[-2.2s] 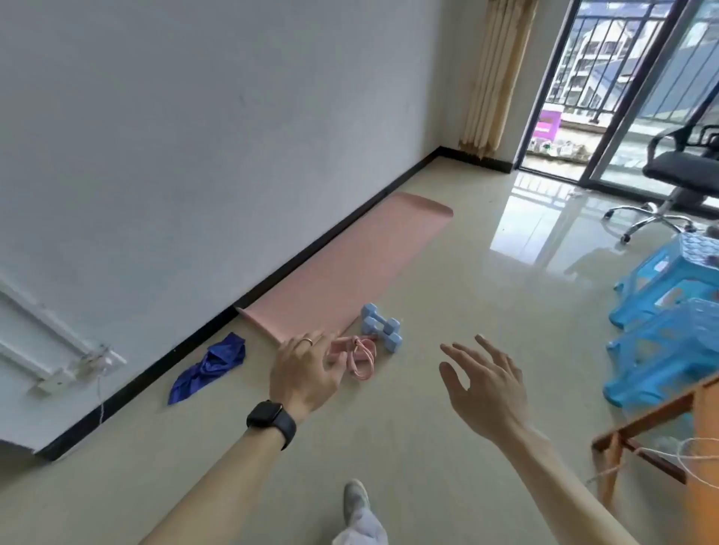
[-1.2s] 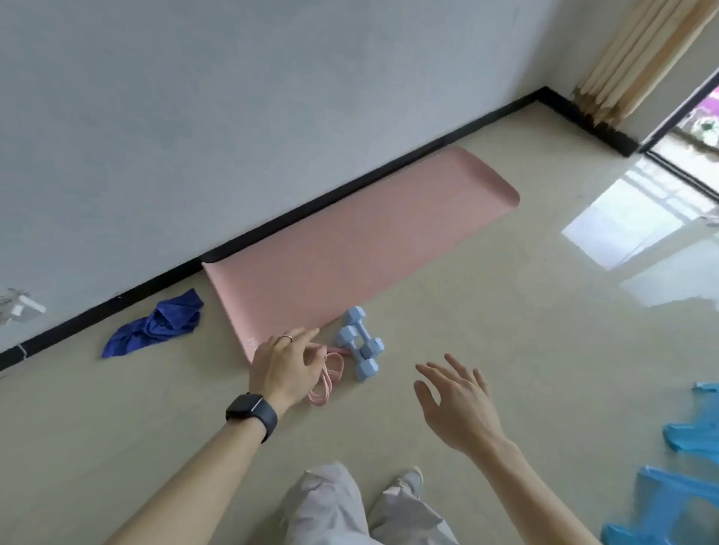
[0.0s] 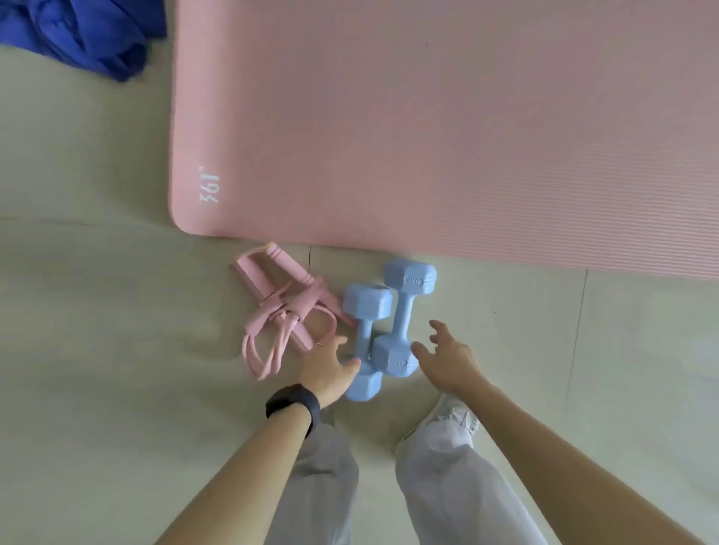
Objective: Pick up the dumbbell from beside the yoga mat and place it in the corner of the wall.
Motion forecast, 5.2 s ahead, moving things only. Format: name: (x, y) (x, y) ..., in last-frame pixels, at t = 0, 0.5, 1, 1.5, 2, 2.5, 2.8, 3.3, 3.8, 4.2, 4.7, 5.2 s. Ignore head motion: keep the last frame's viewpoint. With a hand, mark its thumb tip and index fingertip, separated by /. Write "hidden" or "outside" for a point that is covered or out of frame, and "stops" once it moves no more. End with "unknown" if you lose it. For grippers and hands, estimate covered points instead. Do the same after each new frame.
light blue dumbbell: (364, 339) (361, 337) (385, 493) hidden hidden hidden hidden hidden hidden hidden outside outside
light blue dumbbell: (402, 318) (409, 319) outside hidden hidden hidden hidden hidden hidden hidden outside outside
left hand: (356, 357)/(344, 335) (365, 337)/(357, 320) (398, 506)/(392, 485) unknown
right hand: (414, 343)/(430, 321) (401, 320)/(409, 311) outside unknown

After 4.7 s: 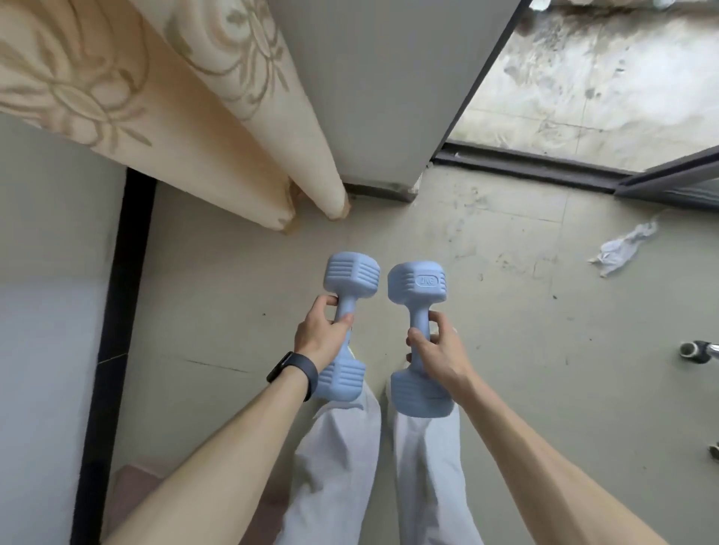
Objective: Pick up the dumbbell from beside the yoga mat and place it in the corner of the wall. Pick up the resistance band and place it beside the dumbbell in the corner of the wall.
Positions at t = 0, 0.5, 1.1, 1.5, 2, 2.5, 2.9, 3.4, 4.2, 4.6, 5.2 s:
light blue dumbbell: (345, 325) (357, 274) (353, 229) stops
light blue dumbbell: (419, 337) (398, 285) (388, 234) stops
left hand: (348, 313)/(343, 305) (362, 270)/(358, 263) (355, 224)/(346, 217) (361, 272)/(356, 253) (271, 346)/(333, 183) unknown
right hand: (413, 330)/(418, 320) (394, 281)/(397, 277) (381, 232)/(385, 226) (409, 278)/(406, 268) unknown

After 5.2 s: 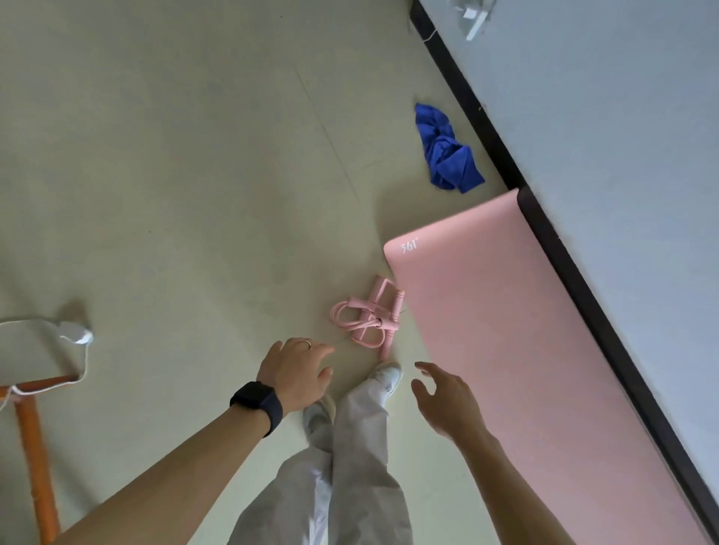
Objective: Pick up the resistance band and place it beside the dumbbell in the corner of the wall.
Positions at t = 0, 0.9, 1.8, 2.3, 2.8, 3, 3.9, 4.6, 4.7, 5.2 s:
pink pedal resistance band: (371, 318) (379, 319) (434, 303) (575, 447) outside outside hidden hidden hidden hidden
left hand: (330, 364)/(332, 343) (376, 317)/(382, 307) (449, 241)/(440, 253) (718, 347)/(672, 320) outside outside unknown
right hand: (417, 379)/(415, 360) (390, 315)/(397, 316) (462, 324)/(470, 330) outside outside outside unknown

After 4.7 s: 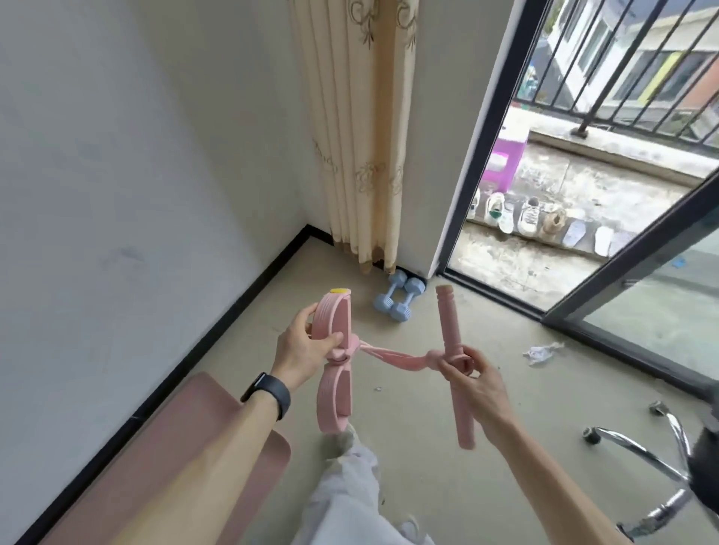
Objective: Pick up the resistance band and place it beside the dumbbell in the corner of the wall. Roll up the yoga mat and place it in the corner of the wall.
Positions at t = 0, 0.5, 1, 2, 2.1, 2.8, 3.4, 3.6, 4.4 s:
pink pedal resistance band: (382, 354) (371, 239) (353, 231) (339, 275) (341, 275) (350, 279) stops
left hand: (341, 334)/(324, 307) (353, 231)/(346, 227) (337, 228)/(335, 228) (325, 289)/(330, 289) (326, 284)/(331, 285) (328, 286)/(333, 284) (328, 291)/(335, 280) (324, 287)/(328, 281) (278, 188)/(273, 178)
right hand: (437, 362)/(446, 351) (386, 251)/(389, 243) (358, 251)/(356, 232) (354, 288)/(342, 280) (355, 287)/(343, 279) (359, 299)/(358, 292) (360, 296)/(361, 291) (357, 287)/(358, 286) (318, 169)/(315, 170)

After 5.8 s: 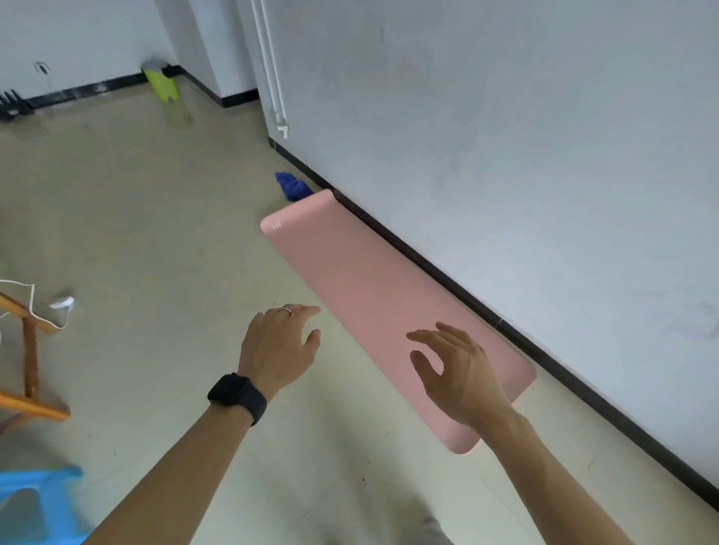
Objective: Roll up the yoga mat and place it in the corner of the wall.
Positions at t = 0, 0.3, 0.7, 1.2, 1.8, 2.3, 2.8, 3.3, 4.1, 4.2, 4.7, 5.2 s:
pink yoga mat: (382, 298) (382, 298) (382, 298) (382, 298) (382, 298) (382, 298) (325, 229) (330, 235) (329, 234) (329, 234) (327, 236) (328, 241)
left hand: (314, 329)/(315, 307) (269, 277)/(272, 264) (249, 192)/(252, 188) (268, 168)/(273, 168) (296, 220)/(299, 218) (298, 218)/(301, 210) (301, 201)/(301, 207) (304, 210)/(300, 210) (307, 212)/(312, 209) (308, 214)/(312, 208) (312, 218)/(312, 210) (314, 221)/(318, 216)
right hand: (416, 353)/(409, 335) (351, 293)/(347, 283) (308, 194)/(307, 191) (307, 168)/(309, 168) (312, 227)/(315, 227) (311, 231)/(315, 226) stops

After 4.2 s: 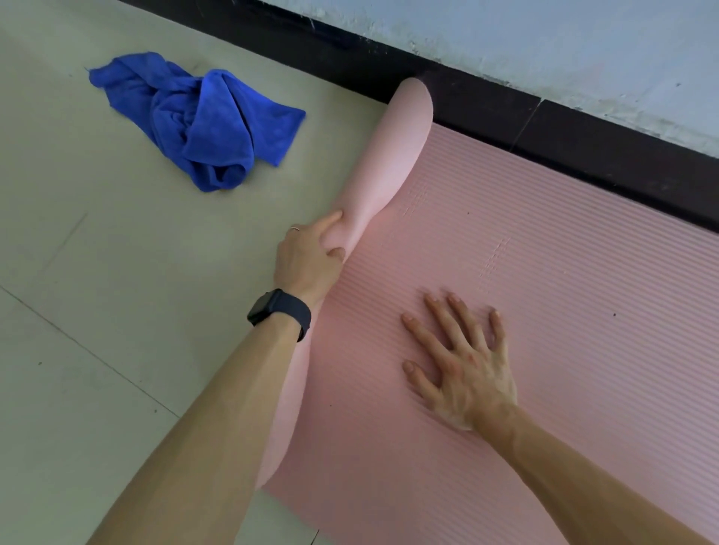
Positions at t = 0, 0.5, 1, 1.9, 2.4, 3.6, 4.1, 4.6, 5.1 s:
pink yoga mat: (494, 331) (495, 348) (508, 371) (622, 452) (637, 461) outside outside outside outside
left hand: (335, 245)/(334, 207) (363, 265)/(343, 223) (385, 283)/(386, 242) (463, 314)/(456, 284) (477, 362)/(411, 285) outside/(589, 470) outside/(596, 527) outside outside
right hand: (410, 361)/(411, 315) (410, 362)/(410, 314) (412, 367)/(413, 315) (528, 428)/(562, 376) (541, 441)/(562, 382) (705, 498)/(710, 421) outside outside outside

